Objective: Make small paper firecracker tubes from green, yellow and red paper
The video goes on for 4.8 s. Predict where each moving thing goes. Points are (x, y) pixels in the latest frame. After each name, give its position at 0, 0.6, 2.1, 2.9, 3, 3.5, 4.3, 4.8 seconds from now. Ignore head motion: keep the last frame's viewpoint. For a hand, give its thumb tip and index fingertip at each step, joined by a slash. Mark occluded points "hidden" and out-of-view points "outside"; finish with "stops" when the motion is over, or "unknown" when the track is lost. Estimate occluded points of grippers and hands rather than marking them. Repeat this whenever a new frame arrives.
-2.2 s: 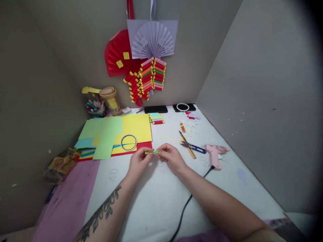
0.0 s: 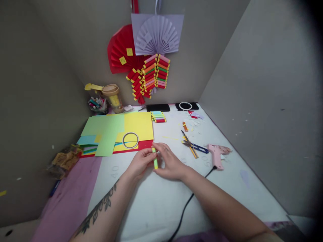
green paper tube with yellow ends: (155, 159) (155, 158) (155, 157) (154, 156) (153, 155) (154, 154) stops
pink hot glue gun: (217, 154) (217, 154) (217, 154) (217, 154) (217, 154) (216, 151) (166, 156) (167, 156)
right hand: (156, 168)/(153, 144) (155, 167)/(152, 143) (155, 168)/(153, 140) (152, 168)/(151, 142) (155, 166)/(154, 141) (211, 156)/(222, 150) (163, 163)/(165, 163) (163, 162)/(167, 163)

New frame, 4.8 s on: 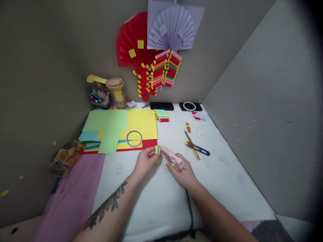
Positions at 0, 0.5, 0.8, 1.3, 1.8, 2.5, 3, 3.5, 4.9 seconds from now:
green paper tube with yellow ends: (157, 153) (157, 153) (157, 153) (156, 152) (153, 150) (150, 149) (152, 149) (155, 149) (162, 151)
pink hot glue gun: (174, 158) (173, 158) (173, 159) (172, 161) (171, 162) (170, 167) (222, 159) (221, 163) (221, 163)
left hand: (162, 156)/(162, 149) (162, 156)/(162, 149) (162, 155)/(162, 149) (160, 152)/(160, 148) (157, 149)/(156, 146) (153, 147)/(152, 145) (156, 148)/(154, 144) (157, 149)/(153, 145) (163, 154)/(160, 151)
right hand: (169, 163)/(172, 164) (169, 163)/(172, 165) (168, 164)/(171, 166) (168, 166)/(171, 167) (168, 168)/(170, 170) (168, 172)/(171, 174) (216, 162)/(224, 158) (168, 159)/(171, 149) (168, 151)/(168, 148)

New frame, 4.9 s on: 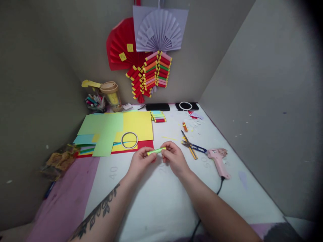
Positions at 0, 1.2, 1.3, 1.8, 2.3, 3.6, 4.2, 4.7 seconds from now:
left hand: (157, 154)/(155, 152) (155, 152)/(153, 149) (155, 152)/(153, 150) (155, 153)/(154, 150) (156, 153)/(154, 152) (151, 150)/(147, 149) stops
right hand: (162, 151)/(162, 148) (160, 151)/(161, 148) (160, 151)/(162, 148) (160, 150)/(162, 148) (157, 154)/(159, 151) (156, 152)/(157, 150) (155, 154)/(153, 149) (155, 155)/(153, 150)

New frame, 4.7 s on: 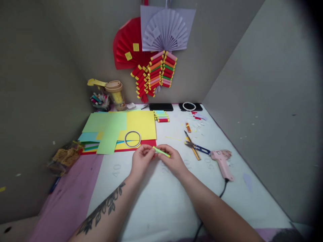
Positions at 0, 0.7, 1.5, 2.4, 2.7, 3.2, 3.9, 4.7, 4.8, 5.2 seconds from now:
green paper tube with yellow ends: (161, 152) (162, 153) (151, 142) (154, 143) (160, 145) (162, 149) (160, 151) (157, 149) (159, 151) (160, 153)
left hand: (156, 149)/(152, 149) (156, 150)/(153, 149) (144, 142)/(141, 143) (148, 144)/(144, 144) (151, 148)/(149, 148) (153, 152)/(155, 153) (153, 148)/(151, 148) (161, 154)/(160, 149) (163, 156)/(162, 150) (163, 158)/(165, 154)
right hand: (159, 154)/(156, 149) (158, 156)/(156, 148) (168, 154)/(161, 149) (168, 149)/(171, 155) (172, 145)/(172, 147) (169, 148)/(172, 151) (165, 151)/(166, 151) (161, 153)/(163, 150) (160, 153)/(163, 152) (161, 152)/(165, 153)

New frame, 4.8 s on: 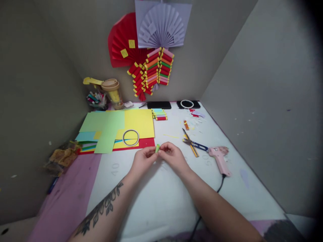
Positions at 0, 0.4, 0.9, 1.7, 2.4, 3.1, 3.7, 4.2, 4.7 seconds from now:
left hand: (161, 153)/(160, 148) (161, 155)/(163, 151) (162, 156)/(164, 152) (162, 157)/(165, 155) (162, 156)/(165, 155) (161, 157)/(165, 154) (162, 157)/(165, 156) (163, 157)/(165, 155) (161, 155)/(154, 152)
right hand: (158, 151)/(161, 149) (159, 150)/(163, 150) (161, 149)/(163, 147) (161, 150)/(164, 146) (161, 151)/(165, 146) (160, 153)/(164, 146) (161, 151)/(166, 144) (164, 148)/(167, 144) (158, 152)/(161, 153)

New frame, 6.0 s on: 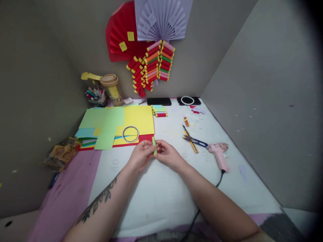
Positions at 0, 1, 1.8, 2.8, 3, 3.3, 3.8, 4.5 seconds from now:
green paper tube with yellow ends: (154, 147) (155, 147) (156, 145) (156, 148) (156, 147) (155, 141) (155, 140) (168, 128)
left hand: (156, 146)/(151, 145) (157, 145)/(156, 143) (151, 143)/(150, 143) (154, 146)/(153, 147) (153, 144)/(151, 145) (148, 140)/(145, 140) (148, 141)/(145, 140) (146, 139)/(144, 142)
right hand: (154, 155)/(152, 145) (156, 148)/(158, 145) (157, 148)/(156, 145) (157, 151)/(155, 146) (159, 149)/(158, 140) (171, 137)/(173, 142) (164, 141)/(164, 139) (172, 129)/(173, 126)

